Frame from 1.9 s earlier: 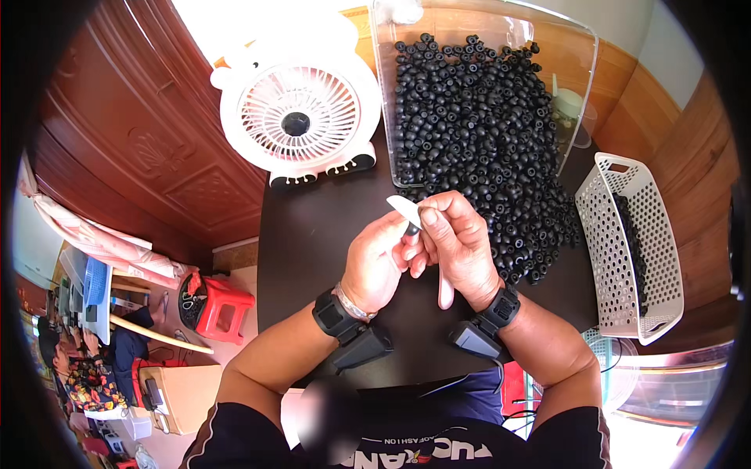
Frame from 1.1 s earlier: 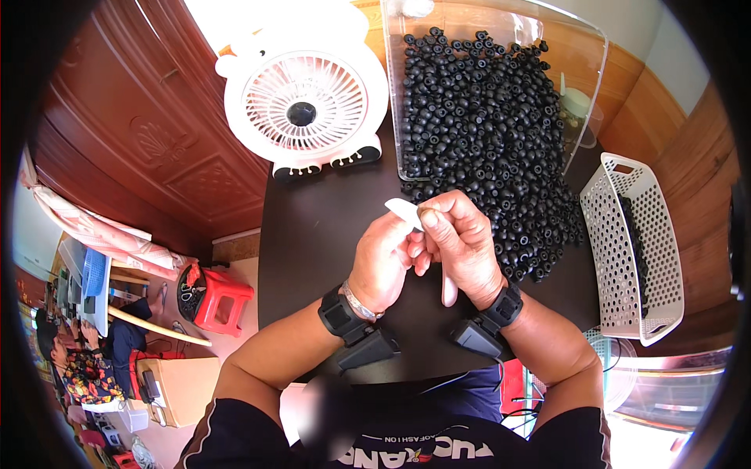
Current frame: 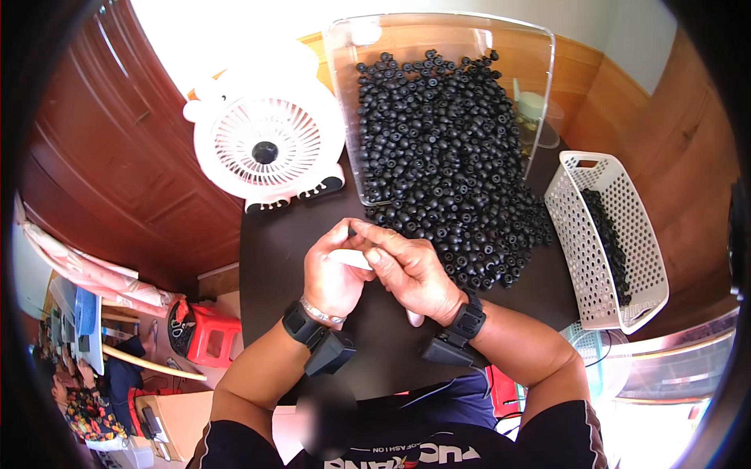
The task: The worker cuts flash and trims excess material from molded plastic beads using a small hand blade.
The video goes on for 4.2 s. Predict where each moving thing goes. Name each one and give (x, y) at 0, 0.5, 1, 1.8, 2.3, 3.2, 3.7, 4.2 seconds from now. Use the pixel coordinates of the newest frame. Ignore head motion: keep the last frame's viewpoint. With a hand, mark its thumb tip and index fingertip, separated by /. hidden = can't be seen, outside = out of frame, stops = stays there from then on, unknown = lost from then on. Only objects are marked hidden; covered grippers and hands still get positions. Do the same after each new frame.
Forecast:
small knife with pink handle: (386, 271) (404, 258) (405, 260) (400, 261) stops
black plastic bead: (351, 232) (377, 247) stops
left hand: (339, 221)/(358, 228) (361, 231)/(373, 257) (365, 238)/(376, 262) (363, 235)/(374, 259) stops
right hand: (372, 254)/(357, 221) (395, 228)/(376, 225) (398, 232)/(380, 237) (392, 234)/(376, 236) (393, 233)/(377, 236) (397, 231)/(381, 234) (392, 236)/(378, 237) (392, 235)/(381, 237)

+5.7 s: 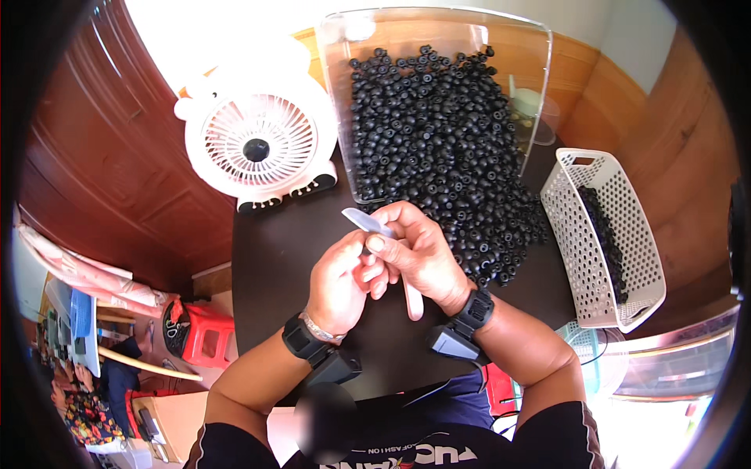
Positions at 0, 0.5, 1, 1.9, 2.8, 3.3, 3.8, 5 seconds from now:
left hand: (356, 236)/(379, 252) (360, 231)/(391, 239) (361, 228)/(386, 240) (361, 236)/(385, 247) (361, 228)/(379, 249) (358, 228)/(386, 241) (358, 235)/(379, 253) (359, 229)/(377, 250)
right hand: (374, 238)/(373, 223) (384, 230)/(378, 222) (395, 219)/(380, 221) (388, 233)/(376, 232) (396, 222)/(383, 225) (395, 220)/(383, 224) (390, 228)/(381, 230) (378, 232)/(376, 227)

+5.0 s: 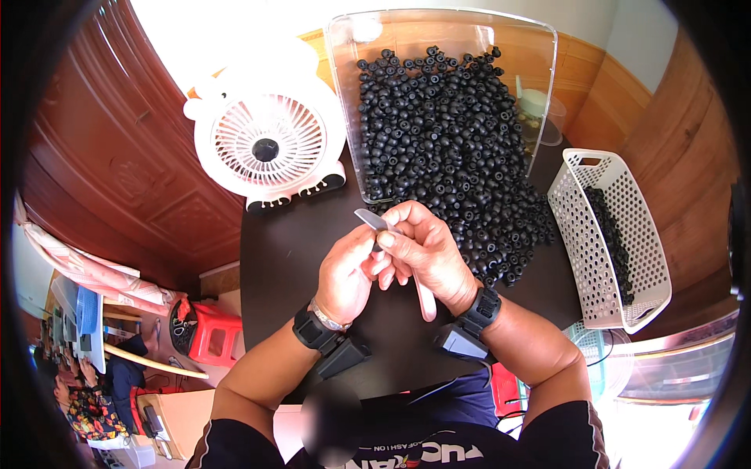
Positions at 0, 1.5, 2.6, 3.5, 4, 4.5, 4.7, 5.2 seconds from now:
small knife with pink handle: (406, 250) (409, 257) (408, 253) (423, 224) (431, 207) (453, 188) (467, 169) (471, 180)
black plastic bead: (378, 243) (363, 236) (363, 237) (354, 243) (462, 249) hidden hidden hidden
left hand: (366, 229)/(385, 250) (339, 232)/(371, 245) (340, 234)/(371, 243) (335, 233)/(359, 260) (449, 229)/(454, 255) (628, 173)/(616, 187) (465, 154)/(472, 175) (385, 212)/(378, 201)
right hand: (385, 232)/(384, 227) (404, 256)/(401, 253) (403, 256)/(395, 249) (421, 223)/(417, 215) (416, 205)/(416, 199) (438, 182)/(440, 174) (457, 160)/(462, 157) (471, 152)/(467, 166)

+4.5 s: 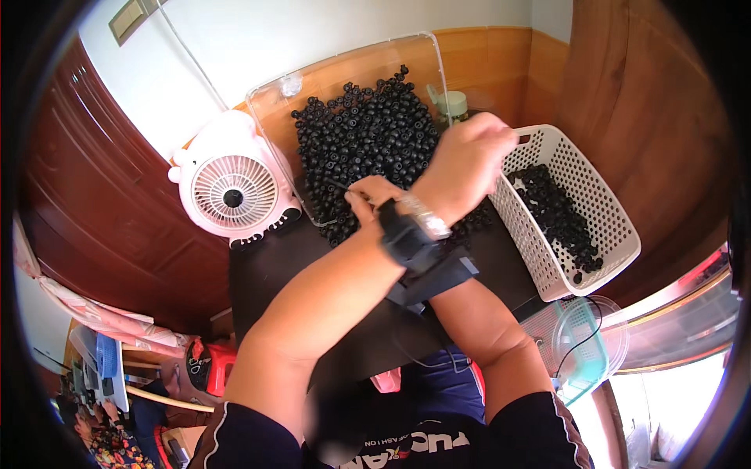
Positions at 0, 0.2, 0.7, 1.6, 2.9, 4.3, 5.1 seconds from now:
small knife with pink handle: (368, 199) (381, 180) (389, 189) (369, 200) (330, 255) (329, 256) (327, 263)
left hand: (512, 134)/(511, 152) (352, 171)/(365, 185) (331, 232)/(326, 224) (333, 244)/(332, 240) (301, 254)/(321, 250) (293, 254)/(319, 250) (296, 261)/(322, 261)
right hand: (353, 197)/(355, 191) (370, 175)/(375, 171) (382, 165)/(384, 177) (359, 183)/(366, 193) (311, 261)/(311, 253) (306, 262)/(307, 252) (317, 241)/(317, 254)

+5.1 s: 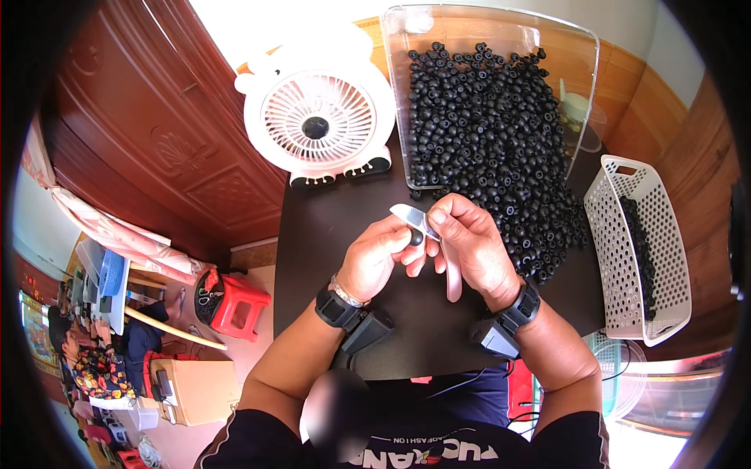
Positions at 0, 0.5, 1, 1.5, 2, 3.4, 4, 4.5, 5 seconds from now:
small knife with pink handle: (441, 240) (443, 249) (442, 250) (445, 248) (441, 249) (420, 270) (417, 277) (448, 249) (444, 255)
black plastic bead: (414, 236) (416, 240) (418, 242) (420, 239) (418, 242) (391, 223) (392, 217) (413, 241) (417, 249)
left hand: (403, 228)/(429, 234) (400, 229)/(426, 237) (400, 229)/(423, 239) (403, 227)/(429, 239) (403, 228)/(426, 242) (372, 206)/(394, 225) (374, 206)/(397, 222) (400, 228)/(427, 242) (406, 234)/(434, 245)
right hand: (437, 211)/(430, 226) (438, 215)/(430, 230) (435, 219)/(430, 233) (440, 215)/(436, 228) (436, 219)/(433, 231) (409, 271)/(416, 258) (405, 278)/(410, 261) (448, 213)/(439, 229) (438, 219)/(428, 235)

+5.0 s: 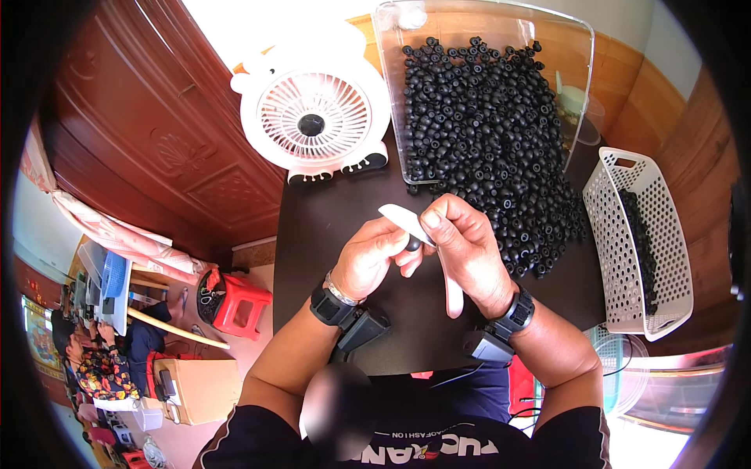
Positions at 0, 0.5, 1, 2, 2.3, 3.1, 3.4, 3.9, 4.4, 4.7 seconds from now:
small knife with pink handle: (439, 249) (438, 250) (443, 238) (461, 189) (499, 162) (495, 180) (481, 187) (481, 188) (450, 232) (443, 237)
left hand: (401, 228)/(430, 239) (396, 225)/(420, 236) (400, 221)/(427, 240) (677, 178)/(664, 195) (540, 179)/(536, 205) (428, 245)/(414, 235) (437, 252)/(427, 241) (445, 258)/(438, 244) (417, 226)/(424, 227) (412, 224)/(418, 225)
right hand: (432, 212)/(423, 229) (431, 216)/(422, 234) (438, 202)/(433, 221) (466, 155)/(464, 174) (519, 146)/(511, 159) (498, 147)/(491, 163) (483, 150)/(477, 168) (481, 150)/(477, 168) (447, 195)/(440, 213) (445, 204)/(430, 219)

